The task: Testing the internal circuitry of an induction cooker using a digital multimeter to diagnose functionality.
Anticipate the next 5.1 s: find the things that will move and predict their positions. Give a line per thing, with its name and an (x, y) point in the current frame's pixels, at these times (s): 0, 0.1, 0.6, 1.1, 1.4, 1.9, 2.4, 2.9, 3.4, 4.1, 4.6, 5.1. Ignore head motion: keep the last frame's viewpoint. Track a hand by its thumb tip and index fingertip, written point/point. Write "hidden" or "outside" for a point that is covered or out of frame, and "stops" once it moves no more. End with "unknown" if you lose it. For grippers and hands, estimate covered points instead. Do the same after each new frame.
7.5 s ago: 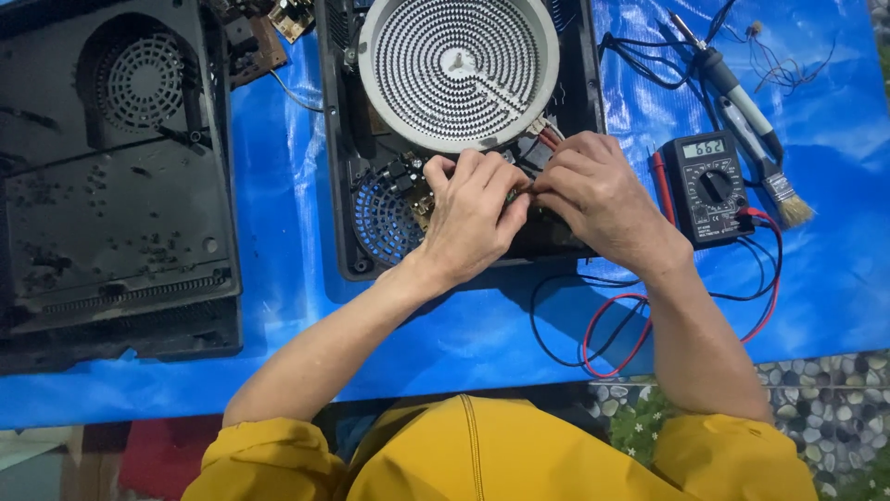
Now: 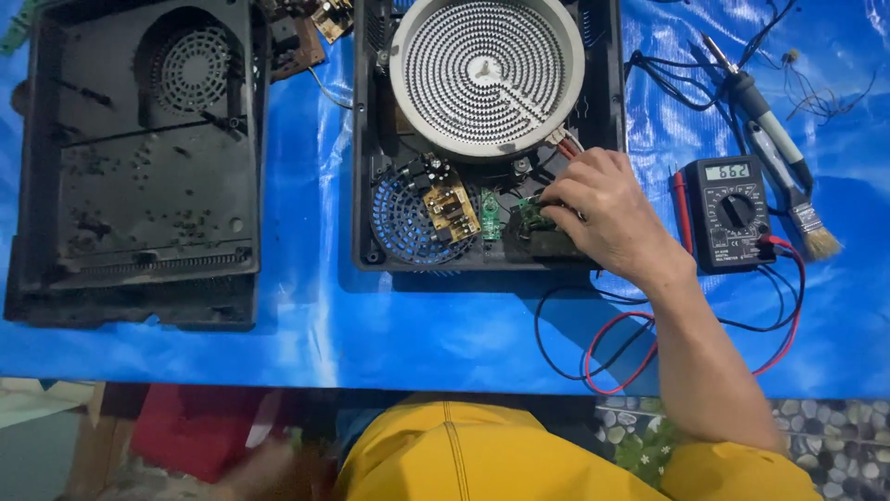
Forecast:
right hand: (543, 211)/(547, 205) (543, 212)/(548, 207) (545, 210)/(545, 196) (541, 212)/(541, 197) (527, 201)/(536, 197) (547, 197)/(546, 187) (553, 199)/(556, 187) (546, 198)/(547, 196) (540, 204)/(542, 195) (539, 192)/(548, 192) (529, 201)/(540, 201) (543, 191)/(551, 193)

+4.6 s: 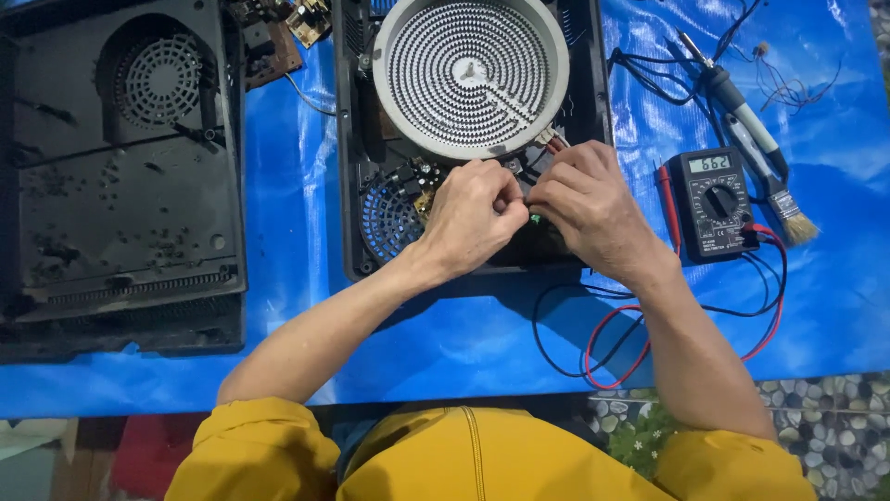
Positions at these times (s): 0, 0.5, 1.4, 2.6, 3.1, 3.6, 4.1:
left hand: (518, 203)/(512, 209) (538, 191)/(529, 190) (526, 202)/(519, 202) (526, 206)/(520, 215) (534, 190)/(522, 193) (528, 188)/(524, 204) (526, 202)/(522, 205)
right hand: (523, 203)/(534, 203) (536, 192)/(543, 194) (559, 185)/(562, 181) (527, 204)/(541, 200) (534, 199)/(551, 195) (538, 193)/(555, 196) (529, 204)/(549, 204)

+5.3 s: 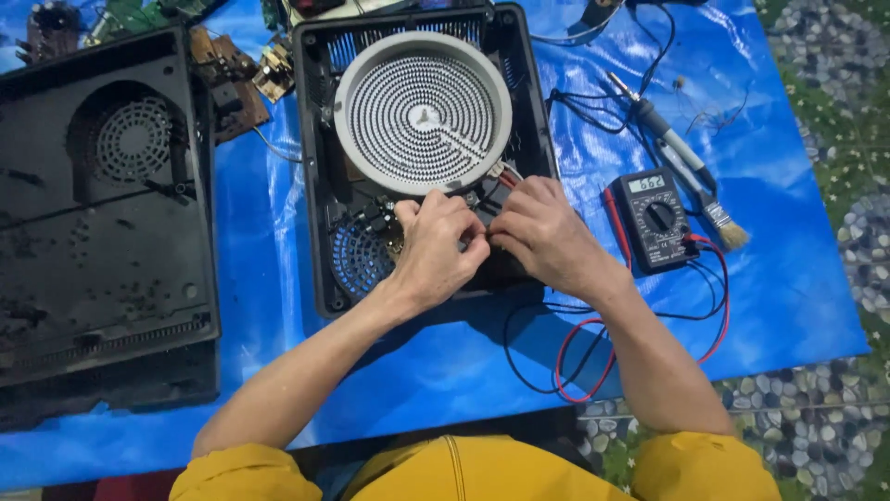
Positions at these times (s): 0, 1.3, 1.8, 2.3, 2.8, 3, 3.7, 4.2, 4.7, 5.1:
left hand: (482, 239)/(477, 239) (481, 231)/(479, 234) (484, 227)/(482, 236) (485, 227)/(481, 230) (486, 231)/(483, 232) (471, 214)/(470, 213) (495, 258)/(492, 251) (497, 257)/(497, 247) (498, 260)/(501, 253) (487, 254)/(500, 254)
right hand: (486, 235)/(503, 233) (486, 232)/(505, 232) (489, 228)/(512, 230) (495, 232)/(510, 228) (506, 235)/(511, 230) (518, 216)/(521, 211) (513, 227)/(518, 224) (520, 216)/(524, 219) (526, 227)/(532, 226) (525, 233)/(530, 229)

